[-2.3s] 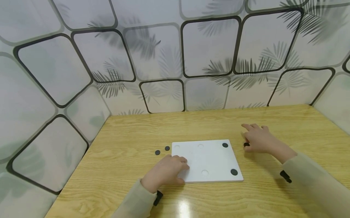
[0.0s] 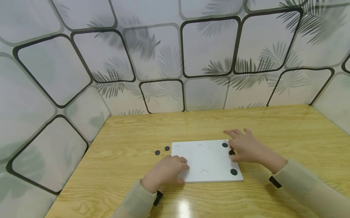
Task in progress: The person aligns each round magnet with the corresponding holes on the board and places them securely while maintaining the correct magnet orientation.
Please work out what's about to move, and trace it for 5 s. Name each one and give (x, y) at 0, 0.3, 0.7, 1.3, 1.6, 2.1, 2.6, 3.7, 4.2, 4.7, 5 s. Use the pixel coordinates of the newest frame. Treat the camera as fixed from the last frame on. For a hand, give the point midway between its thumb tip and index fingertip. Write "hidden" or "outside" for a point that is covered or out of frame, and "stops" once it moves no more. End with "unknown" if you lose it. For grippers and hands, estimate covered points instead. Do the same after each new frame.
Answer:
black round magnet: (232, 153) (230, 154) (228, 156) (224, 159) (222, 160) (219, 162) (213, 164) (206, 168) (205, 170) stops
right hand: (233, 154) (231, 156) (229, 158) (226, 161) (224, 161) (220, 163) (215, 165) (208, 169) (206, 171) stops

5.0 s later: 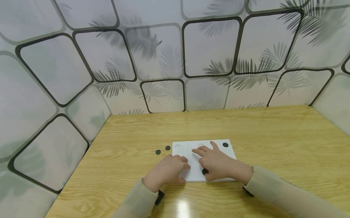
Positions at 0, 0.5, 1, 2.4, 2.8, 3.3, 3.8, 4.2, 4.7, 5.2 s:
right hand: (207, 173) (207, 173) (208, 172) (207, 162) (216, 159) (223, 159) (223, 161) (225, 165) (227, 171) (228, 172)

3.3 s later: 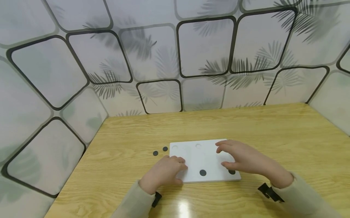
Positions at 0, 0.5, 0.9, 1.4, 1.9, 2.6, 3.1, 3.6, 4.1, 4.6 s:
left hand: (184, 177) (185, 177) (184, 177) (185, 177) (184, 177) (184, 177) (181, 170) (176, 163) (170, 158) (167, 157)
right hand: (220, 158) (220, 161) (221, 165) (224, 171) (225, 172) stops

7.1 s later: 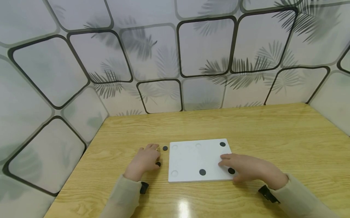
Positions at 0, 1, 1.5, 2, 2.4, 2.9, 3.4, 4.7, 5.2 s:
black round magnet: (158, 164) (158, 164) (158, 165) (157, 165) (157, 161) (162, 161) (168, 157) (192, 147) (195, 147)
left hand: (157, 165) (157, 165) (157, 166) (154, 167) (154, 164) (159, 163) (165, 159) (190, 149) unknown

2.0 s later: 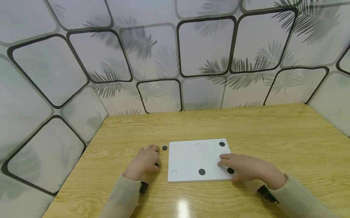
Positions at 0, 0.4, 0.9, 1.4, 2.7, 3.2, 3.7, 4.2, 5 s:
black round magnet: (156, 165) (156, 161) (161, 160) (167, 157) (192, 147) (195, 147) (198, 147) stops
left hand: (153, 167) (153, 164) (159, 163) (164, 159) (189, 149) unknown

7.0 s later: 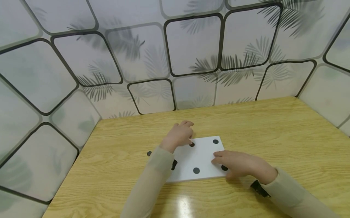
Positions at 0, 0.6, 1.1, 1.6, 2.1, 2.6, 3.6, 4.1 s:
left hand: (190, 143) (179, 145) (165, 146) (158, 148) stops

